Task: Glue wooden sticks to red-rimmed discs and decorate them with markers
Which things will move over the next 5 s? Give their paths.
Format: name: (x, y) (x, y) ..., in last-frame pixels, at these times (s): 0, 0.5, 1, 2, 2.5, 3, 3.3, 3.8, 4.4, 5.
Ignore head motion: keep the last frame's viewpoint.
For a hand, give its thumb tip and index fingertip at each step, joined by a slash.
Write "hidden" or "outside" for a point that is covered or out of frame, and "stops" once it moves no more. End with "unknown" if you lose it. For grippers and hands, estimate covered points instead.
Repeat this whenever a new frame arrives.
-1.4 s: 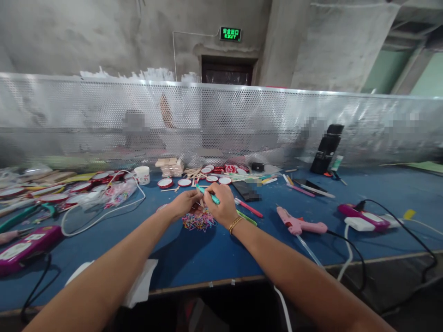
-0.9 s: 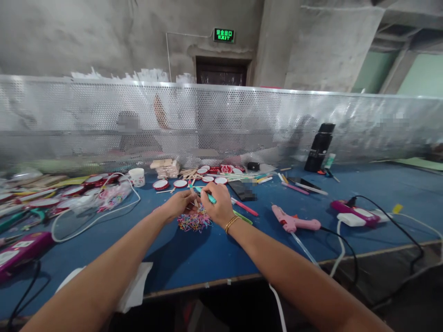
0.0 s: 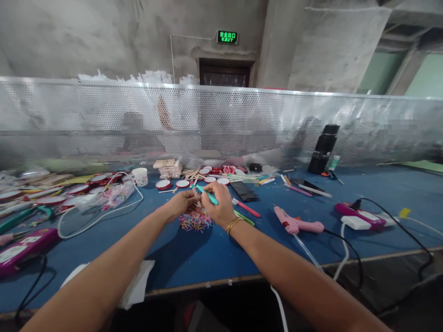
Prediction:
teal marker: (208, 195) (206, 195) (205, 195) (206, 192) (206, 192) (208, 192) (208, 192) (222, 183) (210, 191) (209, 192)
wooden stick with colored tip: (197, 197) (196, 198) (196, 195) (196, 188) (196, 188) (197, 189) (197, 189) (193, 191) (194, 192) (197, 191)
left hand: (207, 199)/(202, 202) (207, 199)/(204, 201) (208, 198)/(204, 201) (207, 195)/(206, 198) (208, 196)/(205, 200) (209, 194)/(204, 200) (209, 195)/(203, 200) (200, 190)/(198, 197) (203, 193)/(199, 199) (207, 192)/(203, 201)
right hand: (204, 194)/(204, 192) (203, 195)/(201, 195) (202, 193)/(201, 194) (203, 191)/(202, 191) (204, 190)/(203, 191) (205, 191)/(203, 191) (204, 191)/(203, 192) (216, 179)/(212, 179) (204, 188)/(199, 186) (204, 190)/(200, 185)

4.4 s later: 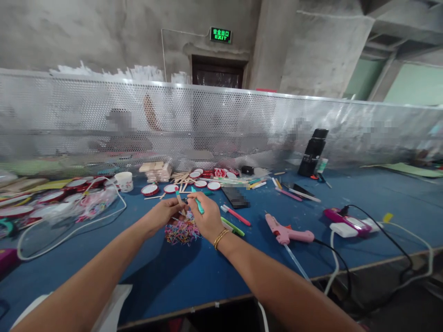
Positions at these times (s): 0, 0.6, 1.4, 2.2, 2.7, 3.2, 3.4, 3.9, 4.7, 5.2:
teal marker: (198, 203) (197, 205) (197, 207) (198, 204) (197, 207) (201, 202) (203, 202) (199, 200) (212, 222) (237, 213)
wooden stick with colored tip: (181, 203) (184, 203) (185, 206) (184, 203) (186, 208) (180, 204) (179, 204) (176, 197) (171, 203) (173, 206)
left hand: (191, 205)/(187, 210) (195, 204)/(191, 213) (195, 208)/(192, 215) (197, 212)/(192, 213) (196, 214)/(193, 214) (190, 205)/(186, 209) (188, 203)/(185, 207) (185, 196)/(183, 204) (178, 205)/(179, 209) (180, 207)/(179, 214)
right hand: (191, 200)/(187, 197) (191, 202)/(187, 197) (194, 203)/(192, 208) (195, 202)/(193, 206) (194, 204)/(193, 208) (195, 201)/(192, 196) (198, 201)/(193, 194) (198, 202)/(194, 196) (217, 227)/(218, 226) (243, 219)/(244, 218)

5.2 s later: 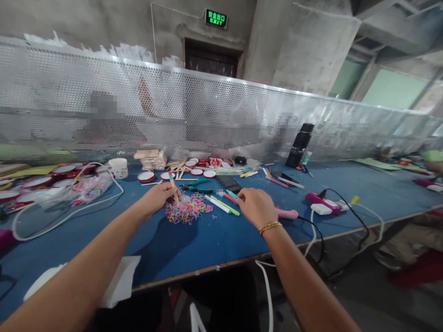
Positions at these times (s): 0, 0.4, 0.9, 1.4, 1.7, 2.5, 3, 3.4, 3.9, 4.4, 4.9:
teal marker: (233, 195) (230, 197) (224, 195) (218, 188) hidden hidden (235, 187) stops
light green marker: (227, 206) (227, 206) (227, 206) (227, 206) (227, 206) (227, 206) (227, 206) (227, 206) (223, 195) (224, 195) (219, 179)
left hand: (181, 189)/(180, 196) (183, 191)/(181, 198) (185, 190)/(182, 197) (186, 190)/(182, 198) (187, 189)/(183, 199) (189, 189)/(185, 200) stops
right hand: (238, 200)/(239, 200) (236, 201)/(237, 202) (232, 199)/(232, 199) (220, 190)/(222, 189) (216, 191)/(215, 190) (224, 189)/(225, 190) (236, 200)/(233, 200) (232, 205)/(229, 209) (225, 207)/(229, 208) (228, 207)/(229, 207) (219, 200)/(209, 195)

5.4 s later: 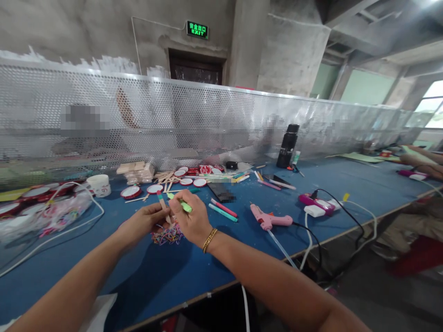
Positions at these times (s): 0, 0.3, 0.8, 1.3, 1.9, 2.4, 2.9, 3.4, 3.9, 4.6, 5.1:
wooden stick with colored tip: (164, 207) (166, 211) (167, 214) (165, 213) (166, 214) stops
light green marker: (181, 203) (181, 205) (175, 221) (176, 223) (176, 221) (176, 226) (168, 229) stops
right hand: (173, 201)/(172, 204) (187, 202)/(178, 193) (177, 213)/(176, 213) (171, 215)/(164, 211) (176, 214)/(175, 207) (175, 212)/(174, 209) (172, 217)/(173, 213) (170, 217)/(172, 220) stops

